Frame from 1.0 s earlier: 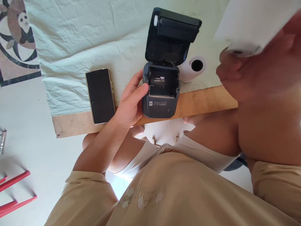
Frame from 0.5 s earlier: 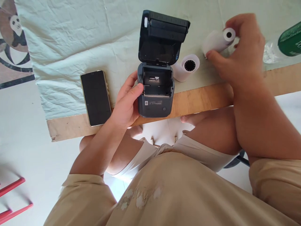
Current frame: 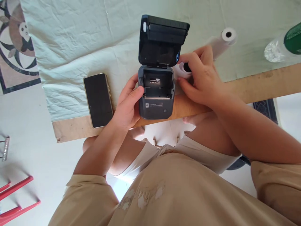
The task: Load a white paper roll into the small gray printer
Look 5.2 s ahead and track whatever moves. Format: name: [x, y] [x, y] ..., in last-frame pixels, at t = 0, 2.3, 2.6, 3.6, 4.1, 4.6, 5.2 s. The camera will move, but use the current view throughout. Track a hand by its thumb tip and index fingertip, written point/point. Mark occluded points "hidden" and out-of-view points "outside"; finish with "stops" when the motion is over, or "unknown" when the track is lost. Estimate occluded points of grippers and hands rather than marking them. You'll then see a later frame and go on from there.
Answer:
small gray printer: [157, 87] [157, 87] [156, 93] [157, 81] [156, 88] [157, 91] [157, 91]
white paper roll with wide black core: [183, 70] [209, 52] [171, 80] [158, 93] [158, 106] [158, 114] [158, 113]
left hand: [142, 82]/[146, 74] [144, 79]/[147, 77] [143, 82]/[147, 76] [154, 100]/[148, 74] [153, 114]/[148, 83] [151, 96]/[149, 81] [150, 94]/[150, 82]
right hand: [180, 80]/[172, 62] [193, 71]/[207, 26] [166, 89]/[167, 71] [167, 111]/[165, 102] [167, 92]/[167, 94] [162, 105]/[158, 69] [161, 103]/[159, 71]

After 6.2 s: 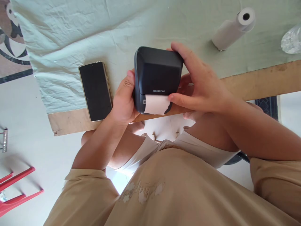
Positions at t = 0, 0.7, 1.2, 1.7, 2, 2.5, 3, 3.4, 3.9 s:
small gray printer: [158, 80] [164, 72] [161, 72] [157, 75] stops
white paper roll with wide black core: [157, 104] [165, 82] [174, 81] [213, 50] [194, 61] [197, 65] stops
white paper roll with narrow core: [234, 29] [234, 29] [234, 29] [234, 29] [234, 29] [229, 32] [255, 8] [279, 5] [166, 64]
left hand: [124, 66]/[146, 73] [147, 72]/[159, 77] [150, 75]/[157, 78] [144, 71]/[150, 75] [143, 70]/[152, 74] [144, 69]/[151, 74] [144, 72]/[151, 75] [144, 72]/[151, 75] [146, 69]/[150, 75]
right hand: [165, 99]/[161, 49] [183, 70]/[184, 70] [176, 92]/[168, 69] [187, 70]/[202, 54] [186, 77]/[189, 55] [211, 57]/[225, 12] [241, 24]/outside [233, 47]/outside [174, 73]/[162, 72]

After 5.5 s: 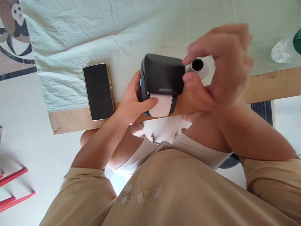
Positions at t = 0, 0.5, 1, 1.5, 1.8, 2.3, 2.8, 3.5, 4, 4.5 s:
white paper roll with wide black core: [198, 68] [198, 68] [198, 68] [198, 68] [198, 68] [198, 68] [198, 68] [198, 68] [192, 65] [210, 54]
white paper roll with narrow core: [160, 104] [158, 109] [163, 104] [154, 104] [156, 101] [164, 89] [177, 90] [229, 50] stops
left hand: [158, 96]/[155, 75] [151, 93]/[153, 74] [140, 72]/[154, 69] [125, 64]/[151, 73] [133, 67]/[156, 71] [149, 83]/[158, 78] [147, 78]/[159, 78] [143, 75]/[158, 74] [137, 73]/[153, 71] [140, 74]/[152, 78]

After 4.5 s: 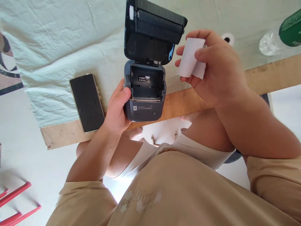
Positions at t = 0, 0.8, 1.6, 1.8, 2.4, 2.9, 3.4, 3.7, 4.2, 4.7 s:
small gray printer: [145, 85] [143, 88] [146, 85] [147, 92] [146, 92] [147, 91] [147, 92] [146, 93] [147, 92] [148, 90]
white paper roll with wide black core: [192, 58] [149, 85] [150, 97] [152, 111] [151, 111] [150, 111] [150, 112] [147, 113] [147, 113] [148, 105]
left hand: [124, 84]/[139, 85] [133, 92]/[136, 81] [145, 104]/[139, 82] [145, 106]/[139, 82] [139, 93]/[139, 81] [139, 86]/[139, 81] [115, 75]/[142, 79] [115, 72]/[132, 98] [103, 76]/[132, 95] [109, 75]/[140, 79]
right hand: [187, 64]/[185, 40] [156, 84]/[152, 91] [184, 62]/[184, 11] [177, 66]/[170, 48] [149, 101]/[146, 70] [148, 100]/[147, 72] [151, 105]/[145, 73] [150, 113]/[142, 75] [150, 110]/[143, 74] [155, 92]/[156, 67]

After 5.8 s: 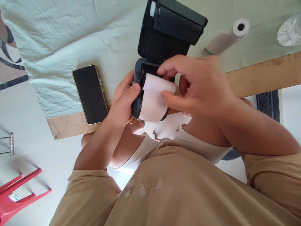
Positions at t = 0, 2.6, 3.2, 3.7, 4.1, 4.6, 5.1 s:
small gray printer: [153, 75] [148, 81] [146, 81] [149, 80] [151, 80] [148, 84] [148, 88]
white paper roll with wide black core: [159, 90] hidden hidden [186, 62] stops
white paper roll with narrow core: [228, 36] hidden [148, 82] [148, 92] [152, 94] [152, 108] [148, 113]
left hand: [134, 69]/[148, 81] [121, 73]/[139, 78] [119, 77]/[138, 78] [137, 90]/[141, 77] [146, 108]/[136, 67] [145, 110]/[134, 64] [130, 88]/[142, 72]

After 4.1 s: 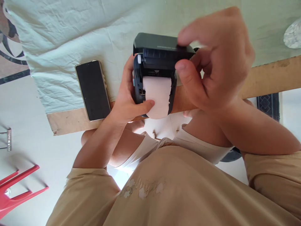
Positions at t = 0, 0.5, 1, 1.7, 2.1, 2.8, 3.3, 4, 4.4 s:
small gray printer: [156, 75] [153, 80] [153, 84] [155, 82] [152, 81] [154, 79] [155, 80] [156, 81] [155, 76]
white paper roll with narrow core: [157, 90] [157, 104] [153, 109] [156, 108] [153, 106] [154, 101] [160, 91] [290, 7] [243, 31]
left hand: [150, 105]/[140, 63] [149, 107]/[139, 60] [134, 83]/[147, 68] [126, 76]/[144, 71] [117, 61]/[146, 72] [120, 68]/[144, 71] unknown
right hand: [182, 60]/[166, 57] [168, 84]/[162, 89] [156, 95]/[150, 56] [158, 95]/[151, 61] [158, 92]/[153, 59] [164, 85]/[161, 60] [168, 84]/[162, 74] outside/[225, 16] [221, 49]/[237, 26]

